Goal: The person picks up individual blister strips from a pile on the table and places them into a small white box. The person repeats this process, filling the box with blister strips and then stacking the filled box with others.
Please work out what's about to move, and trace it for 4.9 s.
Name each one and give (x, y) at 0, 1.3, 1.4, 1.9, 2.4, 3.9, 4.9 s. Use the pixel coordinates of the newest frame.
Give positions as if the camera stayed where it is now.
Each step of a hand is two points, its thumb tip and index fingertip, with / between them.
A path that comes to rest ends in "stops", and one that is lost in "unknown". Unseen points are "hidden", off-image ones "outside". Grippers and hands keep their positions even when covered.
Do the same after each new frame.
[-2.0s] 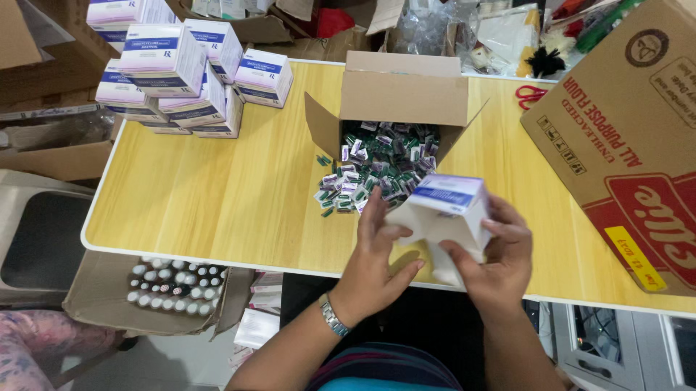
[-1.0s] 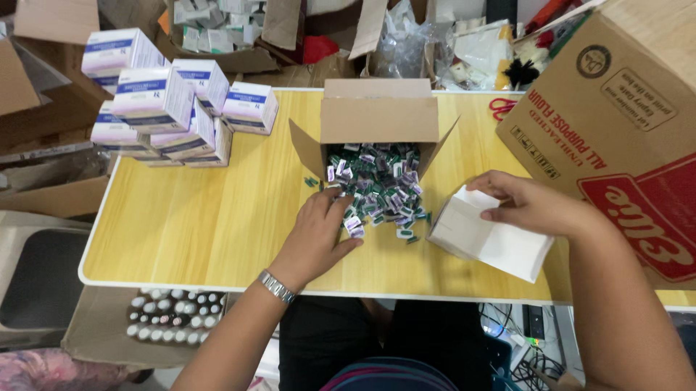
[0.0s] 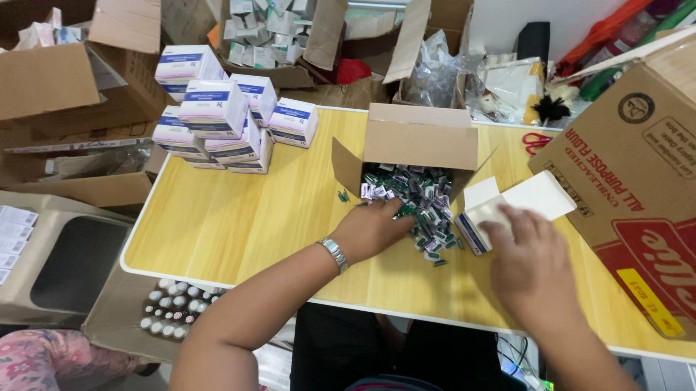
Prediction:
green capsule blister piece: hidden (509, 196) (515, 198) (486, 210) (486, 210) (486, 210) hidden
left hand: (405, 236)/(409, 223) (399, 200)/(398, 196) (397, 193)/(399, 193) (386, 185)/(404, 192) (389, 186)/(407, 180) (387, 186)/(404, 190) (406, 208)/(398, 203)
right hand: (497, 251)/(484, 228) (508, 199)/(510, 186) (514, 203)/(516, 190) (418, 233)/(419, 203) (403, 216)/(407, 197) (408, 201)/(409, 195) (463, 215)/(473, 208)

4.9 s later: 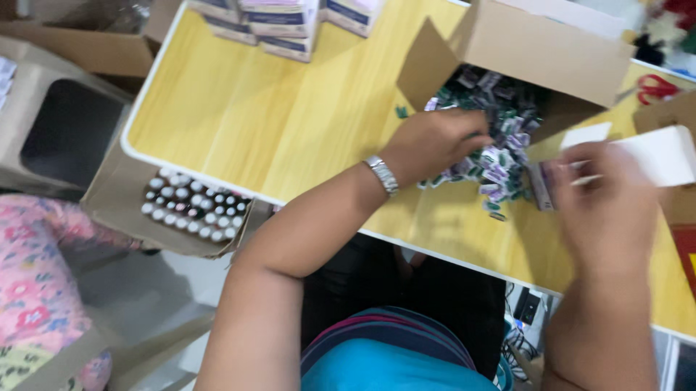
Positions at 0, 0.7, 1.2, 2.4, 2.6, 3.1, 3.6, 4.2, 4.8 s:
green capsule blister piece: hidden (500, 167) (567, 166) hidden hidden hidden hidden hidden hidden
left hand: (488, 145)/(478, 136) (478, 149)/(492, 140) (489, 142)/(490, 138) (478, 138)/(496, 130) (477, 140)/(495, 130) (476, 135)/(487, 137) (461, 98)/(505, 129) (476, 189)/(498, 145) (486, 136)/(491, 128)
right hand: (556, 170)/(572, 164) (500, 183)/(505, 161) (564, 183)/(573, 162) (516, 166)/(522, 144) (502, 172)/(501, 154) (614, 185)/(648, 150) (470, 183)/(480, 170) (632, 179)/(682, 147) (483, 155)/(499, 122)

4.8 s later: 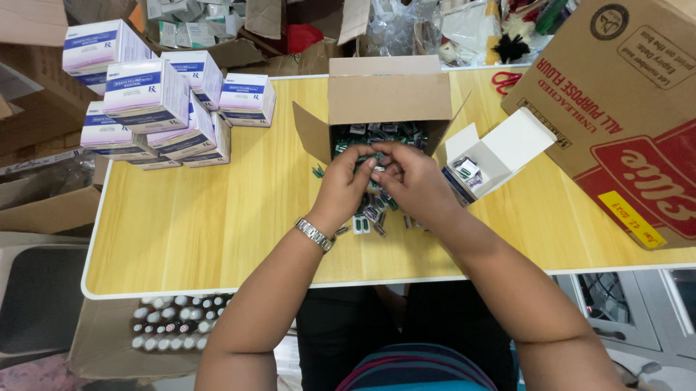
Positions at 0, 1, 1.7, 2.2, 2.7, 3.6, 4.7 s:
handful of green capsule blister pieces: (368, 163) (364, 166) (366, 177) (363, 182) (376, 177) (359, 198) hidden
left hand: (374, 161)/(376, 153) (374, 164)/(369, 164) (347, 146)/(381, 159) (327, 136)/(384, 158) (338, 137)/(387, 160) (330, 136)/(389, 162) (365, 180)/(366, 159)
right hand: (378, 176)/(377, 148) (384, 175)/(382, 161) (397, 181)/(396, 164) (366, 182)/(363, 167) (475, 163)/(483, 150) (395, 191)/(388, 174) (396, 206)/(388, 184)

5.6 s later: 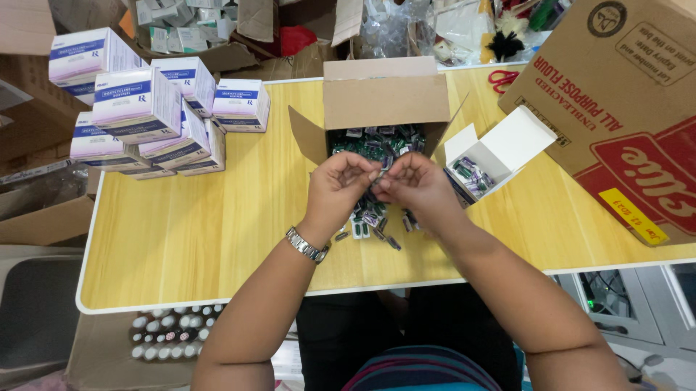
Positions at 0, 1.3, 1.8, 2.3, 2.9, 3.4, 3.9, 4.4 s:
left hand: (372, 174)/(369, 169) (399, 233)/(402, 213) (377, 196)/(385, 188) (372, 176)/(367, 171) (374, 181)/(368, 166) (381, 187)/(381, 175) (374, 179)/(373, 173) (382, 192)/(383, 177)
right hand: (386, 182)/(391, 174) (440, 205)/(441, 185) (396, 200)/(396, 193) (465, 171)/(460, 162) (374, 209)/(374, 176) (469, 159)/(477, 154) (399, 200)/(397, 179) (400, 185)/(396, 180)

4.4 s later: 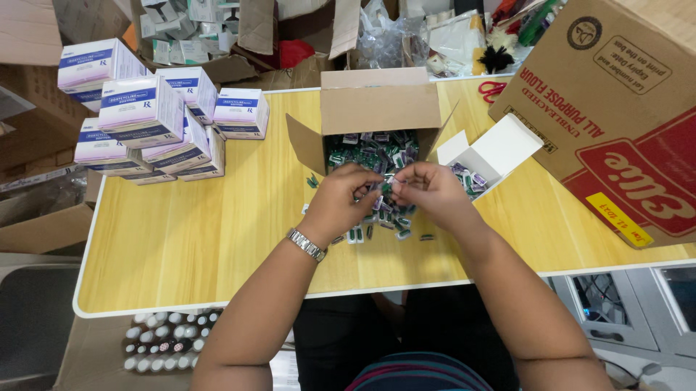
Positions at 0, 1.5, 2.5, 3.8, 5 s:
left hand: (379, 195)/(379, 181) (386, 209)/(386, 202) (376, 189)/(373, 174) (371, 184)/(368, 171) (377, 199)/(383, 188)
right hand: (395, 188)/(392, 184) (453, 174)/(461, 153) (387, 188)/(384, 187) (380, 182)/(375, 167) (480, 159)/(480, 143)

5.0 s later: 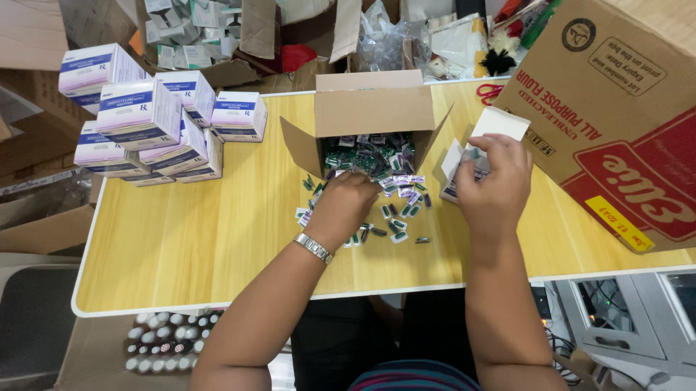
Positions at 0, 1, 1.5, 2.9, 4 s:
left hand: (374, 200)/(380, 189) (383, 194)/(370, 192) (383, 221)/(377, 197) (377, 204)/(376, 200) (382, 218)/(384, 207)
right hand: (474, 160)/(474, 144) (397, 186)/(388, 174) (469, 179)/(474, 165) (400, 214)/(403, 209) (493, 164)/(498, 149)

